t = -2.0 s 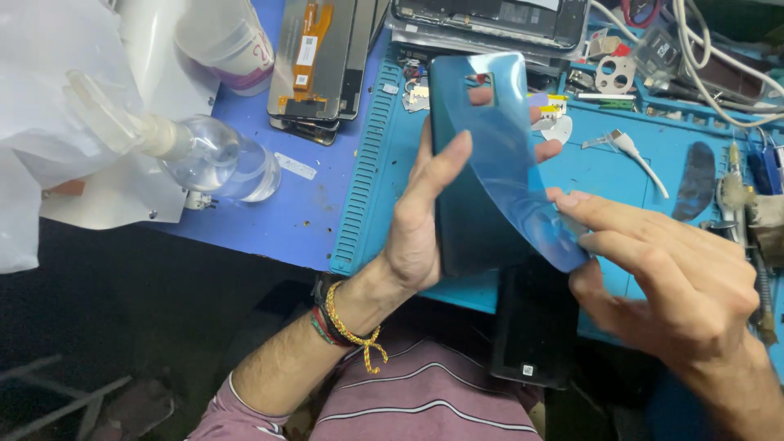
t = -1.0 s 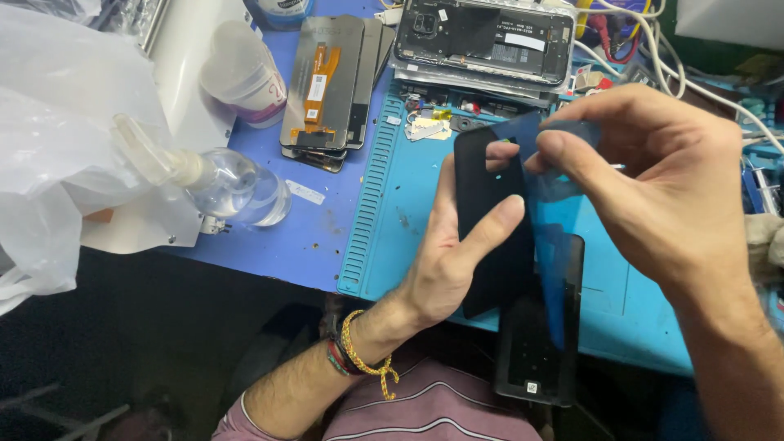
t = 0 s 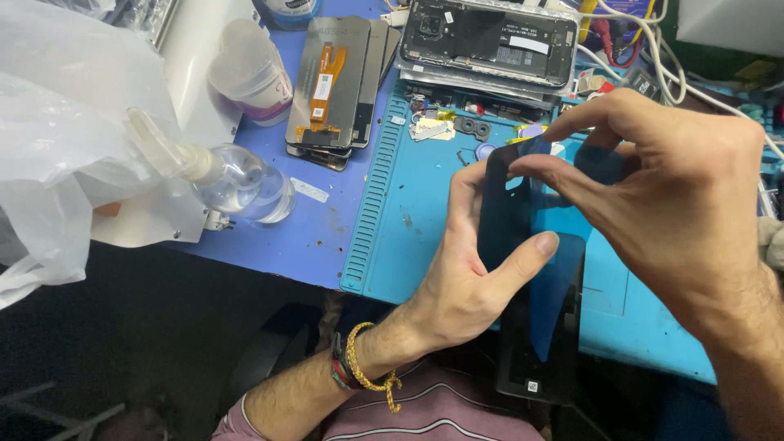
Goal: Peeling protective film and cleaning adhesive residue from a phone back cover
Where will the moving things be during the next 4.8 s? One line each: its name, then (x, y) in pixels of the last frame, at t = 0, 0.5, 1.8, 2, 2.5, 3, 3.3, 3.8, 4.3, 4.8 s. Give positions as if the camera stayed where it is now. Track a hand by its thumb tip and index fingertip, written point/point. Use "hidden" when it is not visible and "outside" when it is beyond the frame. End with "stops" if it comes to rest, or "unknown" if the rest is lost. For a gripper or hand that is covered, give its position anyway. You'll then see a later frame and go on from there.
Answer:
plain black phone back cover: (502, 230) (502, 230) (486, 234) (482, 237) (487, 250) (525, 261) (533, 274) (537, 279) stops
translucent blue protective film: (554, 251) (533, 256) (556, 250) (609, 212) (671, 203) (769, 189) stops
thin black adhesive strip: hidden hidden hidden (442, 171) (442, 171) (442, 171) (531, 196) hidden hidden hidden
left hand: (547, 239)/(512, 161) (543, 233)/(511, 161) (499, 198)/(475, 126) (478, 195)/(471, 128) (412, 164)/(530, 167) (483, 173)/(576, 197) (503, 189)/(587, 207) (514, 194)/(595, 215) (504, 189)/(588, 204) (501, 182)/(603, 211)
right hand: (511, 164)/(557, 136) (524, 149)/(530, 136) (602, 112)/(608, 114) (702, 106)/(706, 115) unknown

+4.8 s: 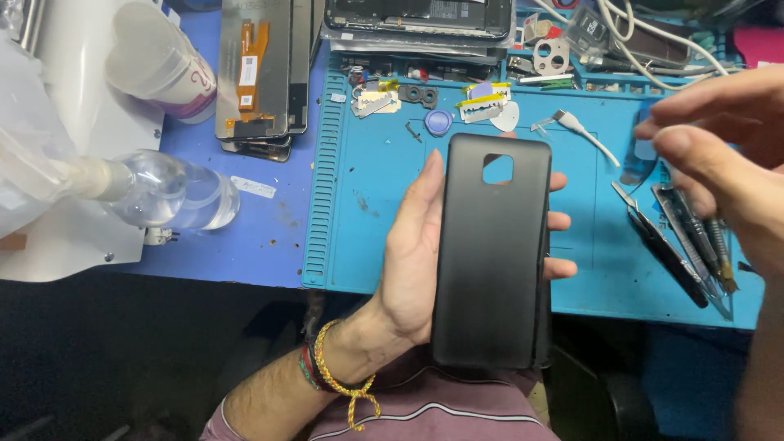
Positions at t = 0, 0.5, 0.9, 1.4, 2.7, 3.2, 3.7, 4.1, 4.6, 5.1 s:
plain black phone back cover: (492, 251) (484, 285) (473, 284) (476, 295) (482, 292) (483, 293) (481, 296) (486, 296) (508, 285) (482, 255)
thin black adhesive strip: hidden (591, 211) (574, 205) (557, 213) (553, 214) (554, 216) hidden hidden hidden (540, 161)
left hand: (437, 153)/(548, 169) (503, 199)/(546, 204) (513, 228)/(522, 213) (520, 237)/(531, 237) (527, 235)/(530, 236) (529, 236)/(534, 236) (518, 244)/(523, 238) (526, 244)/(549, 225) (532, 225)/(552, 194) (501, 192)/(512, 163)
right hand: (663, 129)/(666, 102) (569, 197)/(548, 172) (550, 193)/(541, 180) (536, 197)/(534, 187) (527, 197)/(528, 184) (529, 195)/(526, 185) (532, 202)/(528, 189) (539, 197)/(526, 179) (553, 172)/(526, 159) (608, 152)/(580, 153)

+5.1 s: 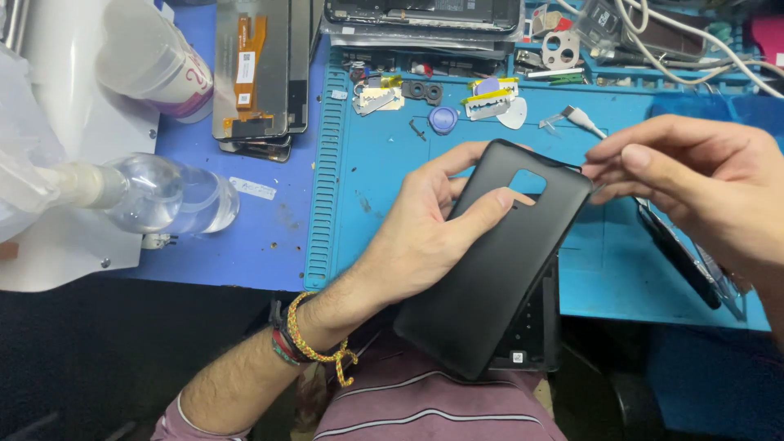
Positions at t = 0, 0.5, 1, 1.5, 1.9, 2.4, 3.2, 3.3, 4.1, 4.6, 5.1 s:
plain black phone back cover: (494, 260) (498, 263) (495, 253) (506, 246) (463, 226) (357, 182) (401, 186) stops
thin black adhesive strip: (554, 160) (557, 170) (560, 167) (558, 158) (482, 125) (370, 76) (391, 91) stops
left hand: (515, 195)/(525, 163) (518, 199)/(529, 170) (516, 198)/(526, 166) (516, 192)/(523, 155) (464, 170)/(457, 114) (353, 128)/(318, 62) (350, 108)/(362, 93) (349, 103)/(364, 93) (354, 100)/(363, 111) (352, 101)/(361, 110) (349, 97)/(364, 104)
right hand: (625, 150)/(595, 151) (599, 168)/(580, 180) (587, 182)/(587, 188) (584, 183)/(582, 180) (531, 138)/(533, 140) (406, 82)/(414, 88) (434, 97)/(440, 101) stops

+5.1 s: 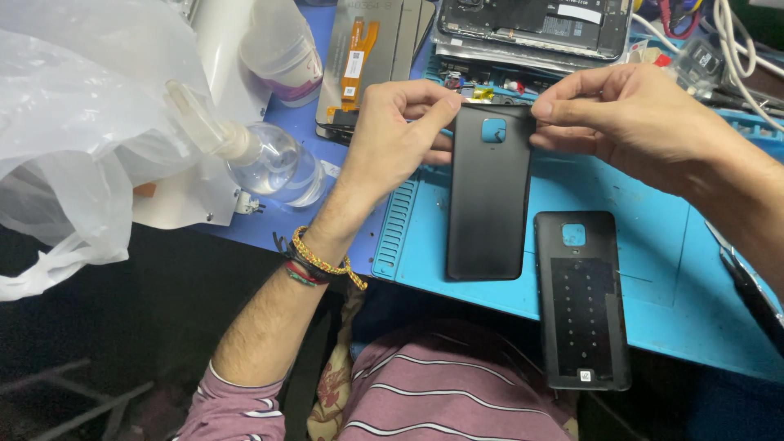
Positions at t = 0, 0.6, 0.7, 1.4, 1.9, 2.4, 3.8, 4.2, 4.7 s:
thin black adhesive strip: (497, 104) (505, 102) (509, 102) (510, 101) (511, 101) (511, 109) (514, 113) (518, 115) hidden
left hand: (460, 99)/(469, 108) (479, 99)/(482, 115) (484, 98)/(488, 113) (483, 92)/(491, 110) (482, 97)/(489, 110) (484, 106)/(481, 117) (493, 104)/(499, 130) (496, 104)/(507, 123) (498, 119)/(512, 116)
right hand: (539, 110)/(541, 111) (542, 109)/(541, 111) (542, 109)/(541, 111) (543, 107)/(541, 111) (543, 107)/(543, 108) (541, 110)/(541, 111) (543, 102)/(535, 111) (551, 106)/(549, 112) (544, 145)/(534, 132)

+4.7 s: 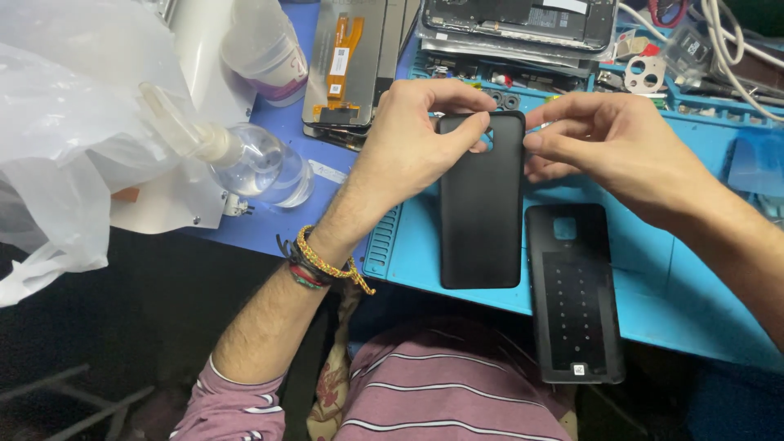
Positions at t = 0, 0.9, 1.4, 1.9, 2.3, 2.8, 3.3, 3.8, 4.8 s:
plain black phone back cover: (481, 201) (480, 203) (481, 204) (480, 203) (482, 200) (499, 197) (498, 197) (494, 196) (467, 206)
left hand: (482, 117)/(496, 113) (488, 115)/(491, 121) (488, 114)/(492, 124) (490, 113)/(492, 123) (472, 89)/(481, 96) (472, 106)/(471, 118) (472, 98)/(472, 115) (461, 105)/(456, 123) (390, 286)/(405, 274)
right hand: (530, 141)/(520, 128) (519, 126)/(518, 128) (519, 126)/(528, 133) (525, 119)/(526, 129) (526, 117)/(535, 120) (538, 100)/(522, 113) (510, 99)/(519, 112) (528, 80)/(510, 111) (486, 128)/(492, 138)

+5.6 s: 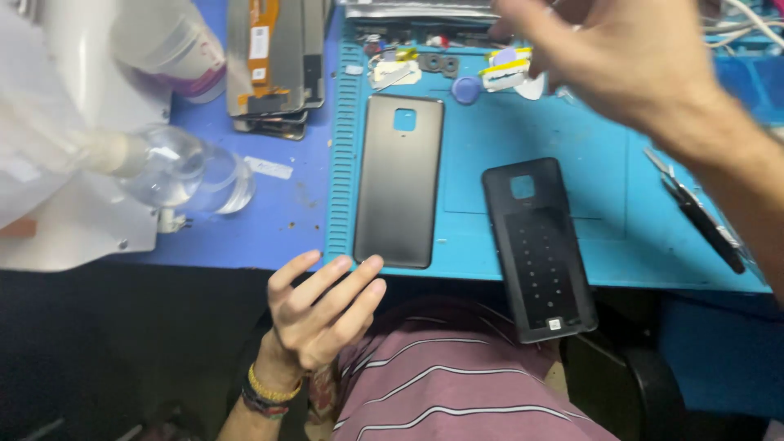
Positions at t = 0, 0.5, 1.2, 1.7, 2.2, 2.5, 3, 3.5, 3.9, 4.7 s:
black phone back cover with white sticker: (539, 249) (547, 240) (549, 226) (559, 223) (552, 215) (552, 218) (552, 218) (549, 222) (548, 218) (549, 211)
metal scraper tool: (692, 206) (692, 206) (692, 206) (692, 206) (692, 206) (692, 206) (688, 200) outside outside (739, 325)
left hand: (369, 300)/(381, 285) (546, 334)/(567, 318) (676, 250)/(682, 232) (668, 251)/(657, 247) (629, 249)/(618, 245) (627, 260)/(615, 253) (622, 235)/(626, 221) (615, 260)/(593, 197) (611, 245)/(598, 196) (611, 242)/(634, 221)
right hand: (506, 8)/(504, 42) (676, 229)/(676, 238) (744, 215)/(754, 206) (720, 207)/(713, 198) (713, 219)/(706, 197) (715, 219)/(690, 195) (702, 216)/(695, 192) (779, 172)/(777, 155) outside/(753, 272) (677, 286)/(690, 297)

